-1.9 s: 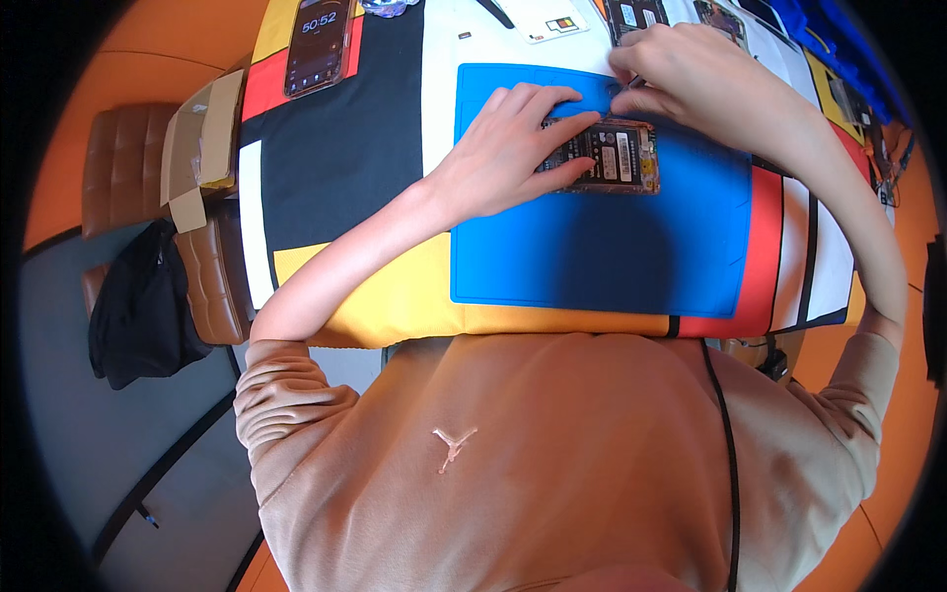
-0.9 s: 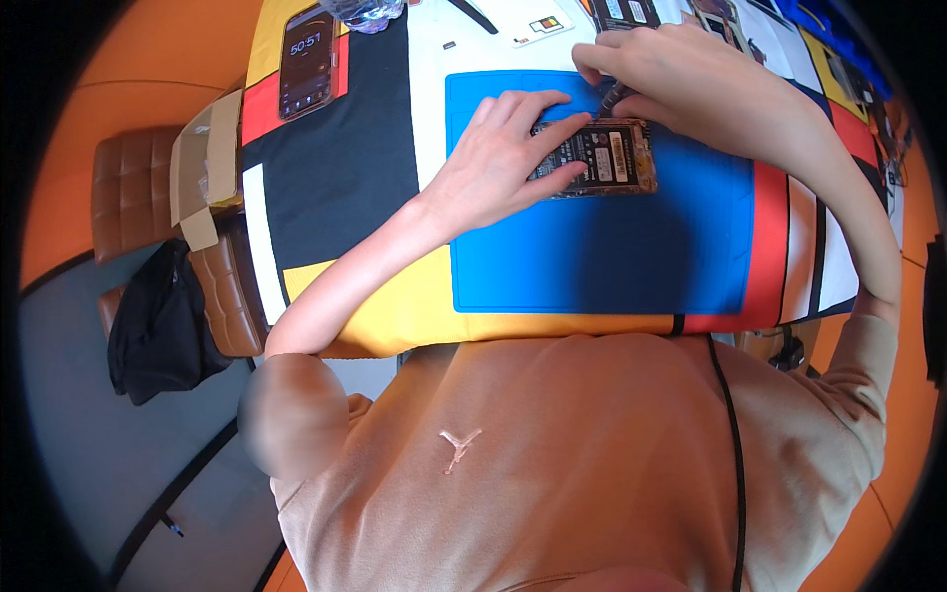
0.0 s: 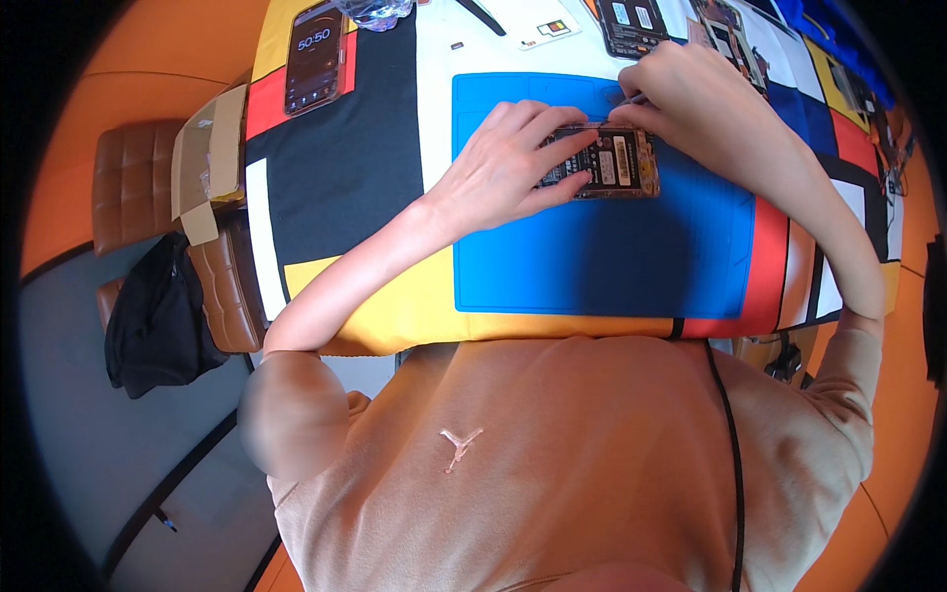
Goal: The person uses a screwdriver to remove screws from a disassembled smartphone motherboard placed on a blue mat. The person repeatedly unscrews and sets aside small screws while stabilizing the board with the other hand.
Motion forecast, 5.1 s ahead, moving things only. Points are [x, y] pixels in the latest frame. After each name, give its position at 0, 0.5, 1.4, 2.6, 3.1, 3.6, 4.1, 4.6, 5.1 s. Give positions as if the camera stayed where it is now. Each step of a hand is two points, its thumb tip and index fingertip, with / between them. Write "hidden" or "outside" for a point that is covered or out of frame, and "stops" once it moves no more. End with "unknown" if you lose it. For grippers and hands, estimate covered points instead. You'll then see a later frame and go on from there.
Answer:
left hand: [578, 177]/[591, 137] [574, 184]/[596, 146] [560, 150]/[566, 121] [548, 128]/[540, 121] [549, 129]/[543, 121] stops
right hand: [633, 114]/[635, 91] [618, 93]/[613, 98] [620, 87]/[585, 83] [624, 98]/[589, 111] stops

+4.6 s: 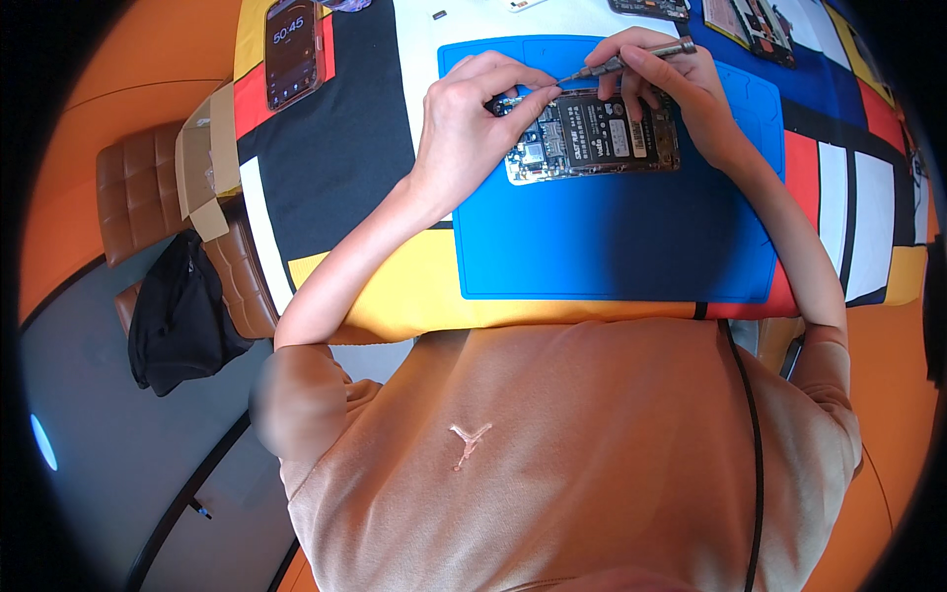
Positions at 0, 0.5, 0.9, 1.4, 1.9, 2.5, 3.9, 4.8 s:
silver precision screwdriver: [627, 62] [627, 62] [625, 63] [696, 51] [693, 56] [694, 57] [692, 51] [680, 49]
right hand: [636, 56]/[595, 70] [636, 57]/[594, 70] [633, 59]/[591, 70] [690, 37]/[657, 48] [685, 39]/[663, 61] [688, 41]/[663, 59] [690, 68]/[678, 42] [683, 58]/[683, 37]

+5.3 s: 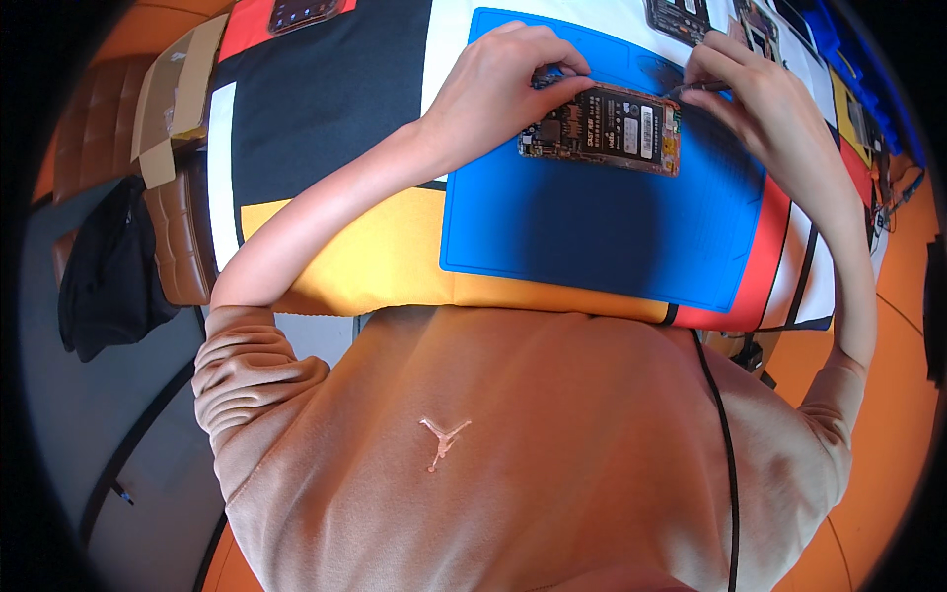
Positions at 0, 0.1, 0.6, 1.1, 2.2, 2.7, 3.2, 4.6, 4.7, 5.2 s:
silver precision screwdriver: [701, 86] [709, 82] [693, 84] [699, 82] [680, 42] [646, 51] [684, 81] [673, 96] [674, 95] [734, 105]
left hand: [583, 88]/[578, 74] [585, 94]/[583, 78] [614, 154]/[646, 106] [612, 154]/[641, 101] [617, 177]/[648, 104] [620, 151]/[637, 97] [602, 85]/[603, 50] [592, 90]/[590, 77] [594, 93]/[591, 74] [621, 154]/[647, 122]
right hand: [690, 88]/[707, 80] [694, 86]/[705, 74] [682, 82]/[698, 80] [689, 91]/[708, 86] [664, 47]/[658, 30] [643, 54]/[629, 41] [690, 86]/[677, 70] [673, 104]/[662, 85] [673, 106]/[660, 85] [733, 103]/[718, 92]

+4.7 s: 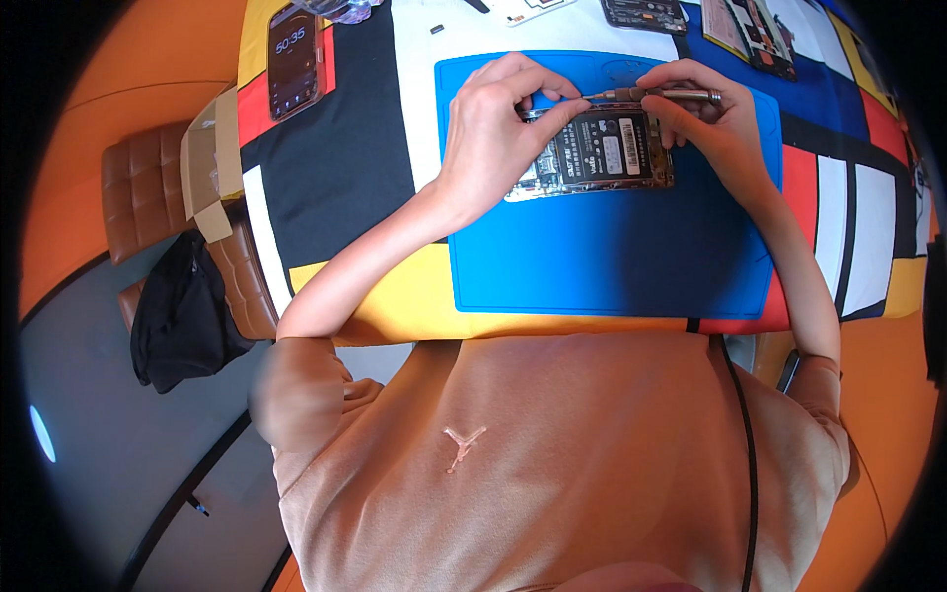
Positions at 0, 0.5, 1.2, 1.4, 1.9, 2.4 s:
silver precision screwdriver: [654, 95] [724, 86] [715, 87] [711, 99] [702, 80] [709, 84]
left hand: [575, 112]/[568, 94] [614, 171]/[633, 132] [604, 162]/[632, 133] [604, 169]/[631, 146] [603, 174]/[621, 164] [604, 174]/[623, 161]
right hand: [654, 107]/[637, 87] [722, 85]/[704, 76] [713, 89]/[697, 83] [698, 97]/[683, 88] [696, 82]/[709, 43] [698, 71]/[723, 55]

